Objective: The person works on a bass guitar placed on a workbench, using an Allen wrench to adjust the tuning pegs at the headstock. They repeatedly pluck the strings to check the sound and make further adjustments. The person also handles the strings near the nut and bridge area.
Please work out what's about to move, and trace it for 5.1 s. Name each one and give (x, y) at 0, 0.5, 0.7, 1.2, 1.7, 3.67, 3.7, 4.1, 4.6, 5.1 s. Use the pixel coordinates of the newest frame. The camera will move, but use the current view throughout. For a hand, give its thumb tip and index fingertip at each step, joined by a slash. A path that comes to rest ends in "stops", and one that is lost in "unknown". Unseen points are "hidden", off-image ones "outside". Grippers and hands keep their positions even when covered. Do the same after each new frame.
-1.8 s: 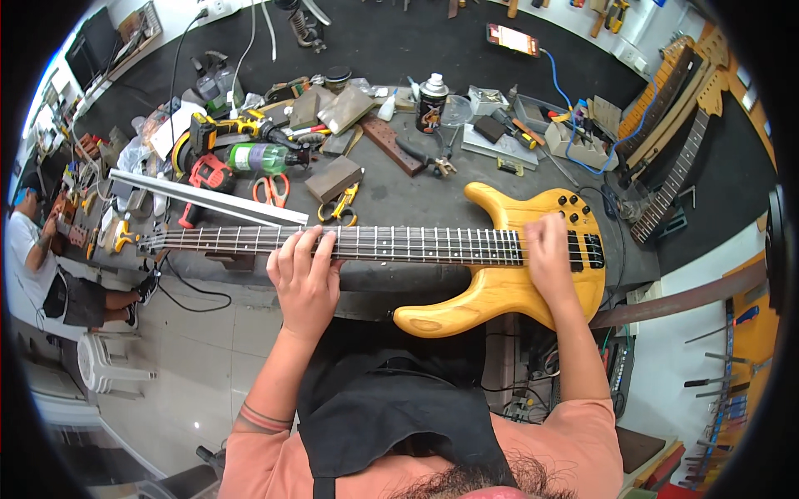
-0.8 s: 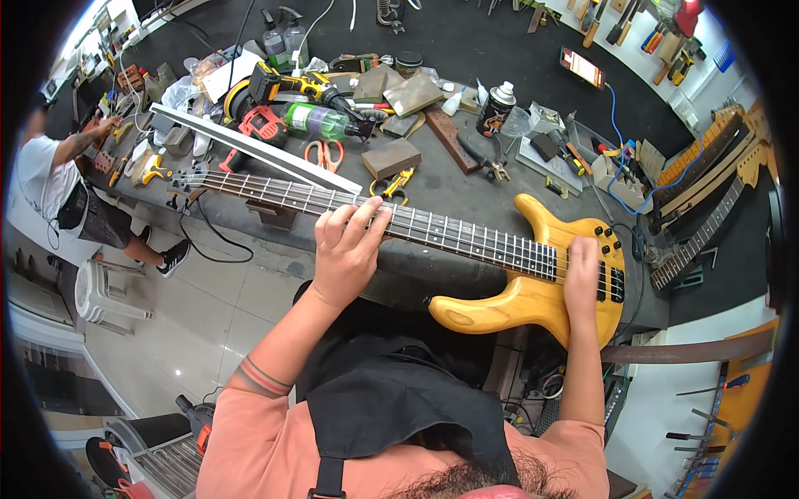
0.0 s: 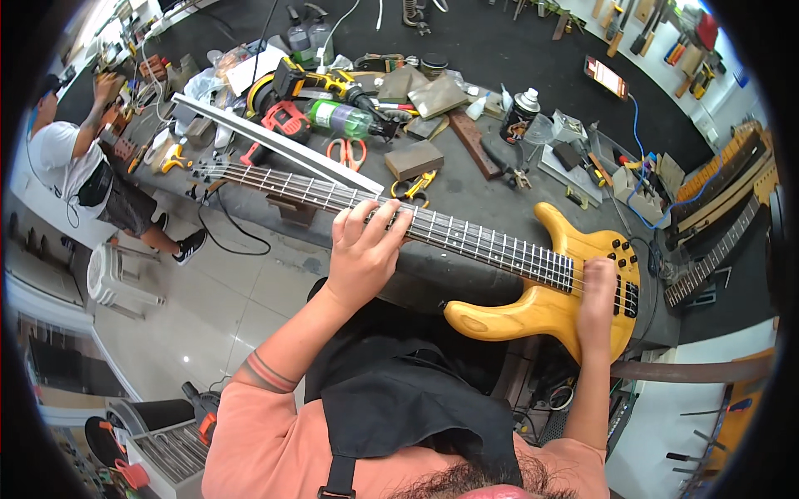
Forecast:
thin metal Allen wrench: hidden hidden hidden hidden hidden (397, 154) (377, 162) (278, 155) (207, 157) (218, 159)
left hand: (397, 240)/(408, 215) (401, 240)/(406, 213) (409, 239)/(413, 214) (411, 233)/(415, 211) (412, 235)/(414, 209) (358, 216)/(362, 193) (365, 215)/(374, 191) (248, 161)/(253, 155) (208, 139)/(210, 142) (224, 144)/(223, 147)
right hand: (580, 273)/(588, 274) (591, 259)/(594, 266) (587, 277)/(593, 275) (596, 266)/(602, 269) (582, 255)/(591, 262) (405, 128)/(399, 139) (391, 172)/(379, 179) (382, 265)/(373, 241) (516, 287)/(528, 238) (516, 288)/(527, 238)

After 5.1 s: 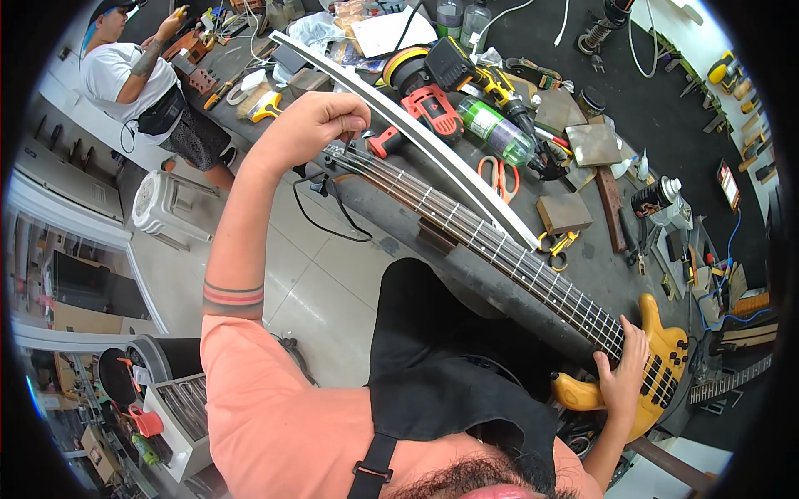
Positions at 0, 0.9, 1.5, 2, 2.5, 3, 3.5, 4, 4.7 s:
left hand: (361, 124)/(358, 127) (346, 140)/(346, 133) (356, 133)/(364, 120) (360, 128)/(365, 114) (360, 130)/(370, 117) (347, 138)/(355, 129) (349, 131)/(353, 125) (350, 128)/(357, 129) (339, 149)/(342, 148)

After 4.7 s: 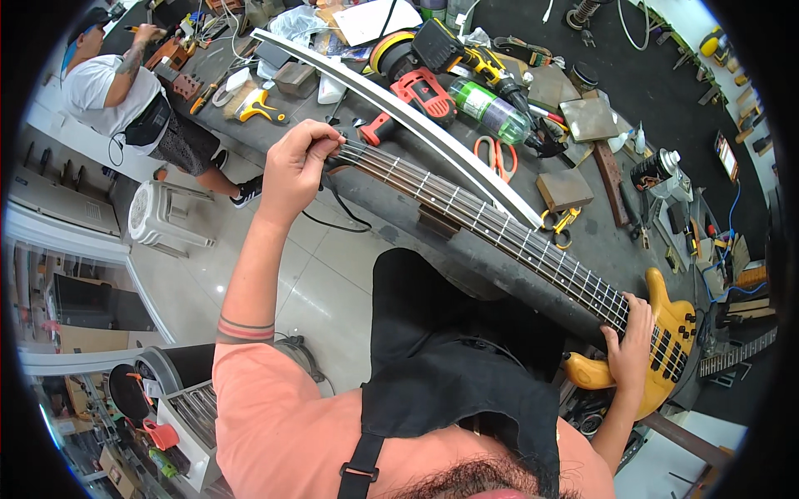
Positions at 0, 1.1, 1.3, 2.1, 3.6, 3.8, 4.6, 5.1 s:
yellow wooden bass guitar: (562, 267) (546, 272) (543, 272) (539, 268) (563, 271) (564, 270) (568, 276) (577, 283)
thin metal Allen wrench: hidden hidden hidden hidden hidden hidden (317, 137) (366, 190)
left hand: (331, 139)/(334, 138) (324, 144)/(328, 136) (323, 147)/(327, 135) (325, 158)/(321, 158) (339, 145)/(341, 144) (338, 146)/(338, 144) (312, 120)/(317, 115) (350, 184)/(356, 175)
right hand: (607, 331)/(629, 297) (604, 324)/(620, 300) (602, 323)/(618, 302) (600, 325)/(616, 303) (613, 328)/(627, 305) (614, 329)/(628, 303) (616, 329)/(629, 301) (564, 277)/(564, 253)

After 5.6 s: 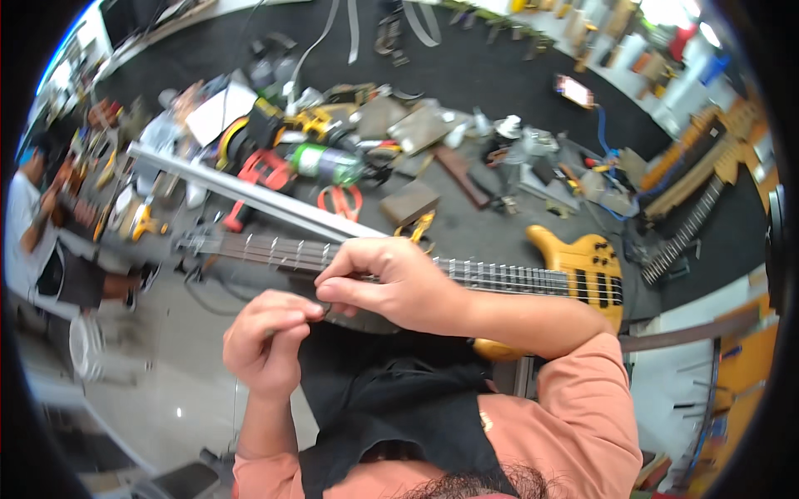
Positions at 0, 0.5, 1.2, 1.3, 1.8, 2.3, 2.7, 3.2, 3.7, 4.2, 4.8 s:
thin metal Allen wrench: (325, 311) (414, 176) (489, 51) (493, 44) (507, 23) (514, 20) (497, 4) (483, 0) stops
left hand: (306, 317)/(300, 316) (393, 206)/(390, 200) (433, 245)/(447, 205) (426, 244)/(440, 205) (412, 268)/(422, 236) (394, 280)/(403, 257) (403, 301)/(412, 287) (397, 299)/(409, 286) (395, 302)/(409, 284) (397, 304)/(408, 285) (384, 340)/(393, 328)
right hand: (324, 288)/(324, 292) (413, 187)/(393, 197) (494, 15)/(499, 24) (487, 18)/(495, 28) (499, 30)/(499, 42) (507, 34)/(509, 46) (486, 24)/(486, 33) (488, 30)/(485, 36) (488, 29)/(489, 35) (494, 27)/(490, 36) (507, 29)/(498, 39)

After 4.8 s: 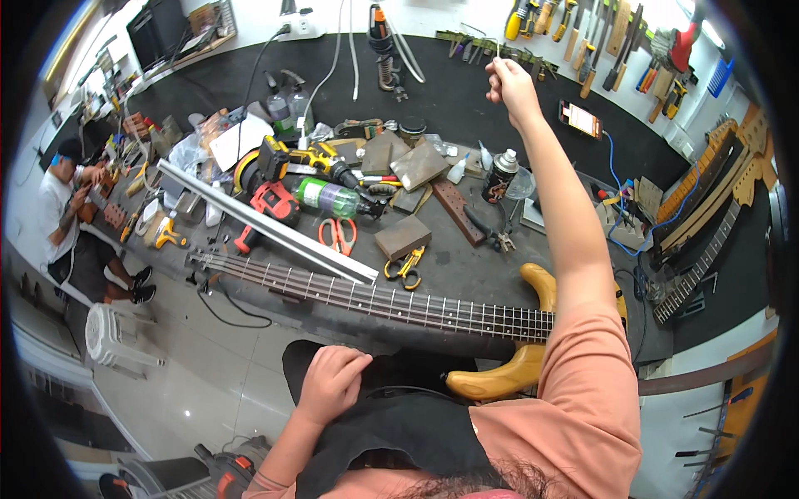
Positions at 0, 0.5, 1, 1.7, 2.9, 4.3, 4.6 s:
yellow wooden bass guitar: (443, 313) (443, 313) (443, 313) (443, 313) (473, 341) (466, 343) (466, 343)
thicker metal Allen wrench: (498, 50) (356, 204) (322, 212) (240, 340) (182, 260) stops
left hand: (361, 367)/(369, 356) (379, 398)/(375, 398) (365, 406)/(362, 404) (237, 352)/(239, 331) (177, 258)/(182, 252) stops
right hand: (494, 58)/(486, 69) (382, 209)/(384, 223) (329, 209)/(337, 220) (245, 346)/(249, 339) (285, 366)/(288, 353) stops

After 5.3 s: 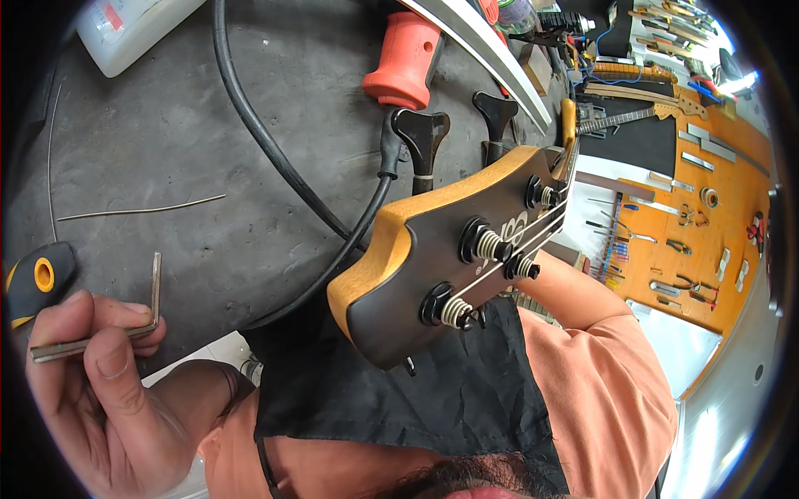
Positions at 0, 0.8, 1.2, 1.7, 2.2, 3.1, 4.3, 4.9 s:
yellow wooden bass guitar: (567, 166) (571, 162) (599, 173) (602, 171) (604, 165) (605, 165) (627, 175) (628, 175)
thicker metal Allen wrench: (130, 333) (116, 311) (574, 383) (580, 180) hidden hidden (551, 217) (556, 215)
left hand: (76, 322)/(66, 280) (75, 306)/(60, 266) (591, 441)/(636, 375) (558, 199)/(579, 190) (546, 198)/(571, 180) (553, 200)/(588, 181) (523, 247)/(579, 246) (533, 244)/(578, 243)
right hand: (421, 260)/(410, 236) (418, 247)/(407, 222) (411, 229)/(448, 226) (409, 244)/(447, 240) (421, 261)/(437, 247) (427, 267)/(445, 248) (498, 218)/(520, 158) (499, 219)/(519, 159)

